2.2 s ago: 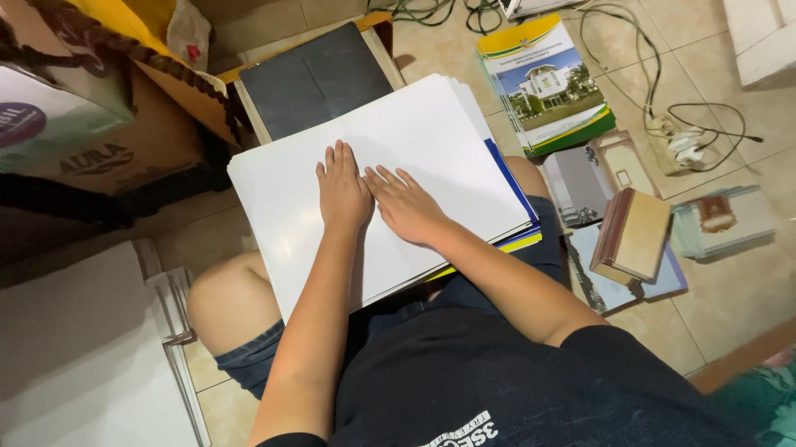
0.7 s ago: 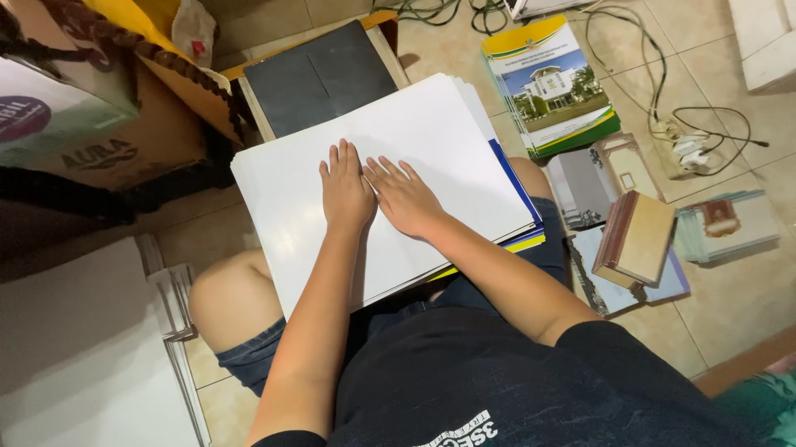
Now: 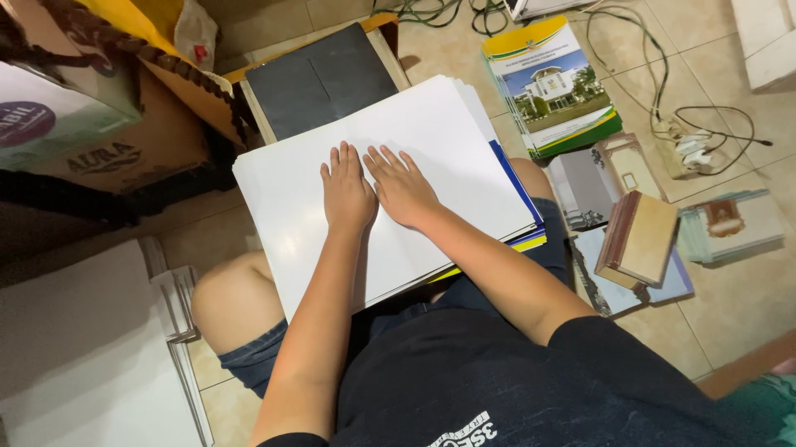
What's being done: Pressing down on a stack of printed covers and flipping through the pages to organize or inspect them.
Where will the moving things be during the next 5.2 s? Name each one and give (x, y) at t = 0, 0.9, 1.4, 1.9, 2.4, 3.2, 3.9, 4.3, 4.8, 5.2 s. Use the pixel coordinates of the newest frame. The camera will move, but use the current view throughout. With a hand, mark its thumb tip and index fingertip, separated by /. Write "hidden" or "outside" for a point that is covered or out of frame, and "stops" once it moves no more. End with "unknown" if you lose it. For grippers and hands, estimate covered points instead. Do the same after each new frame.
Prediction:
right hand: (378, 182)/(365, 158) (383, 196)/(368, 170) (363, 173)/(352, 147) (379, 205)/(367, 177) (365, 180)/(355, 150) (358, 173)/(352, 142) (362, 171)/(359, 141) (375, 206)/(366, 175) (376, 202)/(366, 172) (366, 171)/(361, 142)

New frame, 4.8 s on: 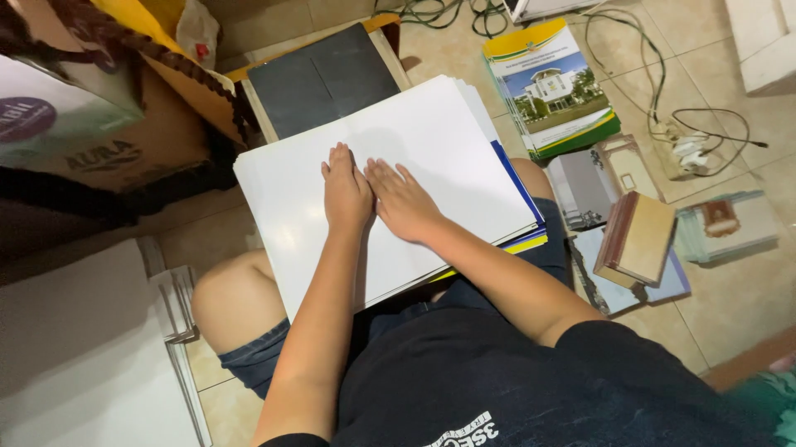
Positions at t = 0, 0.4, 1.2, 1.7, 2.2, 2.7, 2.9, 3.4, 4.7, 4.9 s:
left hand: (354, 171)/(346, 148) (353, 171)/(347, 148) (375, 176)/(373, 153) (374, 175)/(368, 151) (378, 177)/(368, 152) (375, 174)/(360, 149) (372, 174)/(363, 149) (369, 169)/(362, 146) (361, 176)/(353, 152) (361, 175)/(352, 151)
right hand: (378, 200)/(368, 170) (369, 169)/(364, 141) (388, 178)/(385, 151) (387, 177)/(385, 149) (387, 178)/(385, 149) (388, 177)/(385, 149) (387, 179)/(384, 151) (389, 200)/(387, 172) (397, 247)/(388, 217) (391, 221)/(385, 192)

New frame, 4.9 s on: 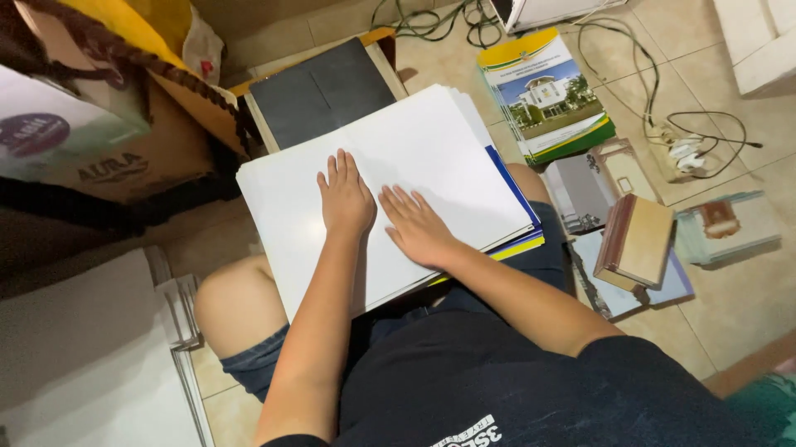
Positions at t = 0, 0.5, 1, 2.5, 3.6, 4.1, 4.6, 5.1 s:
left hand: (357, 180)/(348, 156) (360, 178)/(349, 155) (360, 179)/(349, 156) (359, 177)/(349, 155) (358, 176)/(348, 153) (358, 177)/(349, 154) (367, 177)/(348, 154) (358, 159)/(347, 138)
right hand: (387, 224)/(380, 196) (378, 185)/(369, 159) (381, 189)/(371, 165) (383, 193)/(372, 170) (374, 177)/(365, 155) (379, 185)/(369, 162) (402, 174)/(396, 149) (405, 176)/(400, 152)

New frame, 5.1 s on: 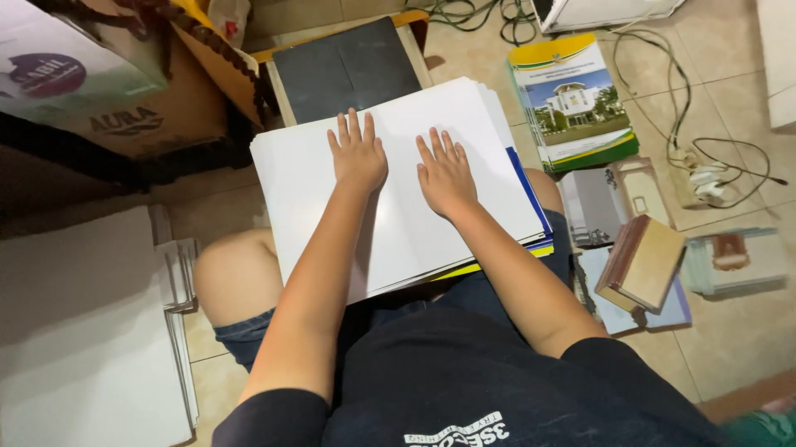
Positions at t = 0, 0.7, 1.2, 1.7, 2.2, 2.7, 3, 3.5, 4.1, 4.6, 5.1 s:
yellow and green printed cover with building photo: (573, 102) (573, 102) (573, 102) (573, 102) (573, 102) (573, 102) (573, 102) (573, 102) (581, 83) (536, 48) (449, 158)
left hand: (377, 143)/(368, 120) (383, 145)/(368, 122) (369, 160)/(367, 133) (368, 164)/(364, 138) (368, 169)/(363, 141) (379, 135)/(371, 112) (390, 165)/(382, 140) (395, 177)/(386, 151) (398, 176)/(390, 152) (396, 176)/(392, 149) (423, 196)/(401, 154)
right hand: (423, 166)/(421, 141) (418, 172)/(416, 148) (407, 228)/(402, 196) (382, 151)/(375, 127) (403, 203)/(393, 174) (403, 191)/(401, 161) (407, 204)/(408, 173) (561, 149)/(563, 139) (557, 157)/(562, 153) (587, 121)/(585, 120) (522, 178)/(530, 164)

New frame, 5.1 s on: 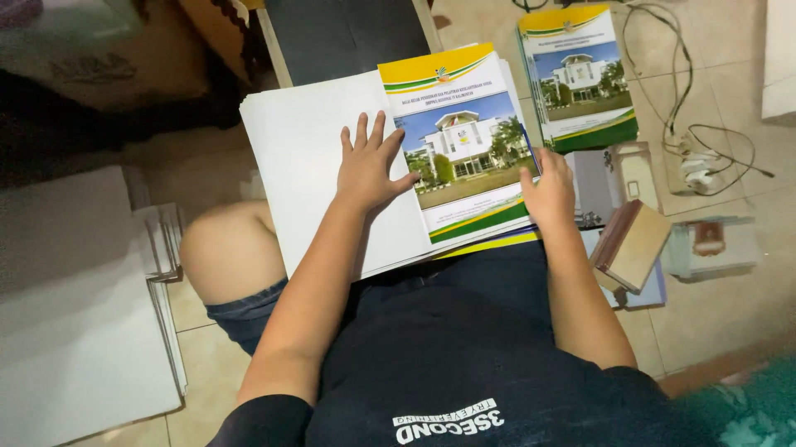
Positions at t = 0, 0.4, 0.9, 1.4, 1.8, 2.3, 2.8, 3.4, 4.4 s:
yellow and green printed cover with building photo: (458, 143) (454, 144) (455, 143) (409, 158) (399, 169) stops
left hand: (419, 178)/(399, 131) (415, 185)/(395, 134) (416, 185)/(394, 130) (386, 163)/(397, 135) (250, 117)/(247, 104) (367, 134)/(359, 107) (364, 134)/(357, 108) (365, 136)/(353, 107) (368, 139)/(361, 112)
right hand: (520, 169)/(529, 155) (527, 168)/(535, 155) (523, 163)/(524, 147) (411, 175)/(411, 136) (394, 189)/(399, 148) (402, 181)/(395, 150) (383, 160)/(379, 126) (375, 117)/(377, 81) (392, 179)/(391, 143)

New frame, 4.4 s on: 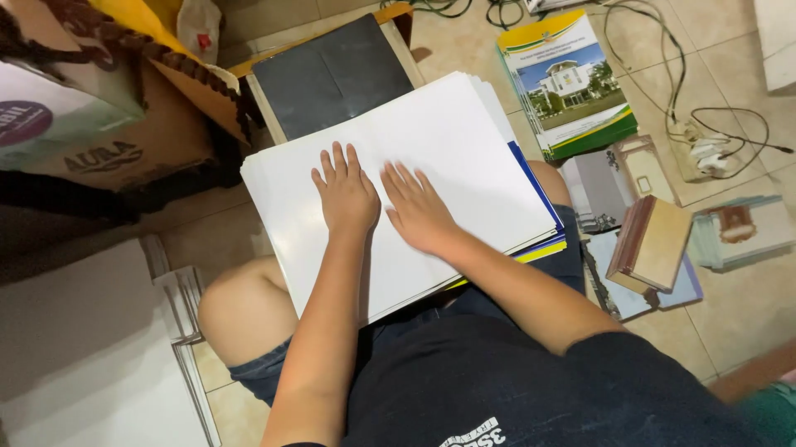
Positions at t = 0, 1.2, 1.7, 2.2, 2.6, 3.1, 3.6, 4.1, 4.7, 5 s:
left hand: (362, 174)/(351, 151) (360, 174)/(350, 150) (356, 172)/(347, 148) (357, 172)/(349, 147) (356, 173)/(348, 149) (354, 175)/(346, 150) (392, 172)/(375, 146) (408, 208)/(393, 181) (371, 150)/(361, 126) (367, 151)/(358, 124)
right hand: (390, 208)/(383, 174) (368, 166)/(365, 133) (400, 238)/(394, 203) (380, 195)/(377, 161) (377, 186)/(371, 153) (410, 145)/(423, 115) (411, 149)/(422, 118) (409, 150)/(415, 121) (406, 166)/(413, 135) (404, 243)/(395, 210)

